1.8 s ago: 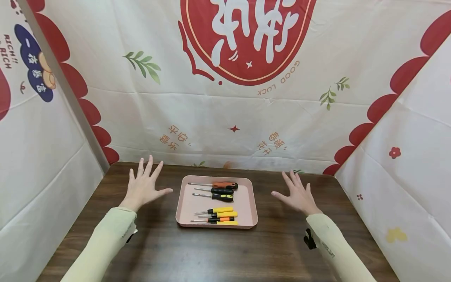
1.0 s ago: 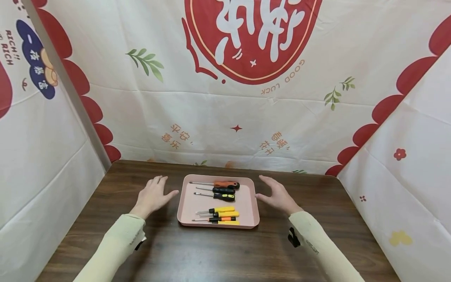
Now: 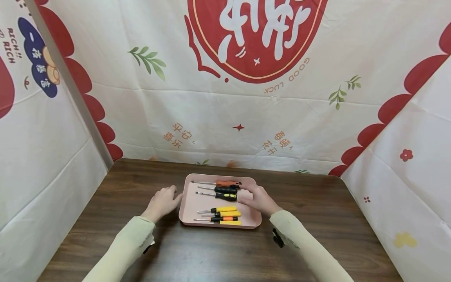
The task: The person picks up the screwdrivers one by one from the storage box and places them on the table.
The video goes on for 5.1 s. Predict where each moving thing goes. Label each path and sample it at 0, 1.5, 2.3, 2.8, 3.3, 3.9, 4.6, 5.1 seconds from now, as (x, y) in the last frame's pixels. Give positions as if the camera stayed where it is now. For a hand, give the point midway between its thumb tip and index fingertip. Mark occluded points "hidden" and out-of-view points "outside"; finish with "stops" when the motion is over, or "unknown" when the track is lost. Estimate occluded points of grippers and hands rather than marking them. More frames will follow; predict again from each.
right hand: (243, 192) (235, 197) stops

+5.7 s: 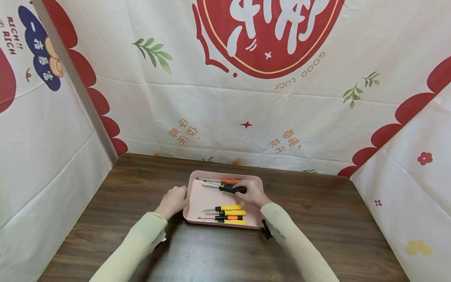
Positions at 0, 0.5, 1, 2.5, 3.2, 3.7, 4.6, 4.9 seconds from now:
black screwdriver with yellow patch: (225, 188) (229, 187) (238, 182) (273, 185) (283, 189) (289, 192) (286, 197) (285, 198)
right hand: (241, 192) (244, 189) (254, 185) (289, 190) (300, 195) (306, 197) (303, 201) (302, 202)

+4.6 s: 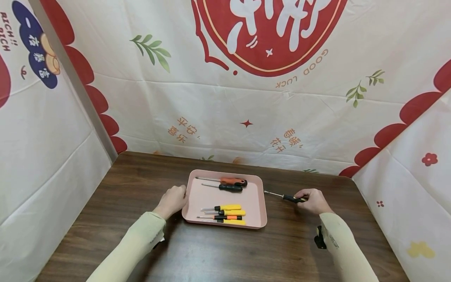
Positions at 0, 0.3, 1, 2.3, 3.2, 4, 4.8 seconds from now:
right hand: (304, 202) (303, 202) (304, 203) (302, 201) (302, 200) (291, 185) (258, 176)

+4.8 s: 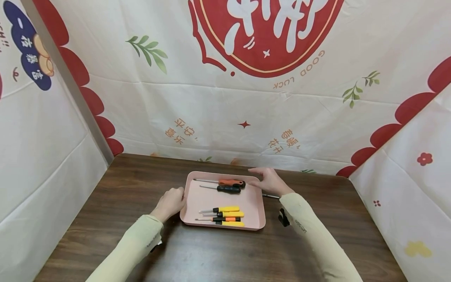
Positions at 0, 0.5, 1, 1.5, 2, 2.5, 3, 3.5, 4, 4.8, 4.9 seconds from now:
right hand: (256, 177) (242, 181) (235, 185) (233, 188) (232, 191) (232, 193) (232, 196) (232, 194) (233, 192) (235, 188) (237, 188)

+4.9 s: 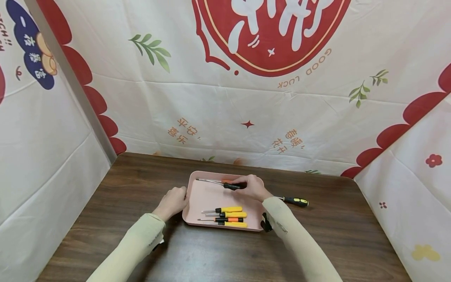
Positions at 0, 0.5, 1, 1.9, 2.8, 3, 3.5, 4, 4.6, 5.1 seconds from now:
black and dark green screwdriver: (227, 186) (233, 184) (242, 185) (266, 188) (282, 195) (286, 197) (289, 200) (287, 203) stops
right hand: (239, 188) (247, 187) (256, 187) (280, 191) (297, 198) (300, 199) (303, 203) (302, 206) stops

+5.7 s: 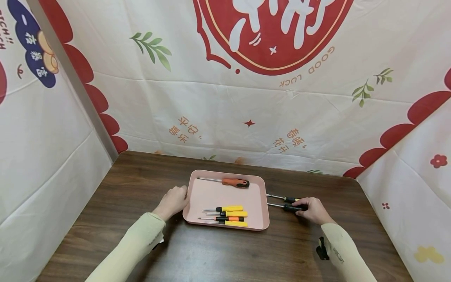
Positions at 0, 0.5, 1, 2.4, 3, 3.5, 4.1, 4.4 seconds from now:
right hand: (301, 209) (301, 210) (301, 210) (301, 210) (297, 198) (287, 189) (273, 184) (264, 182)

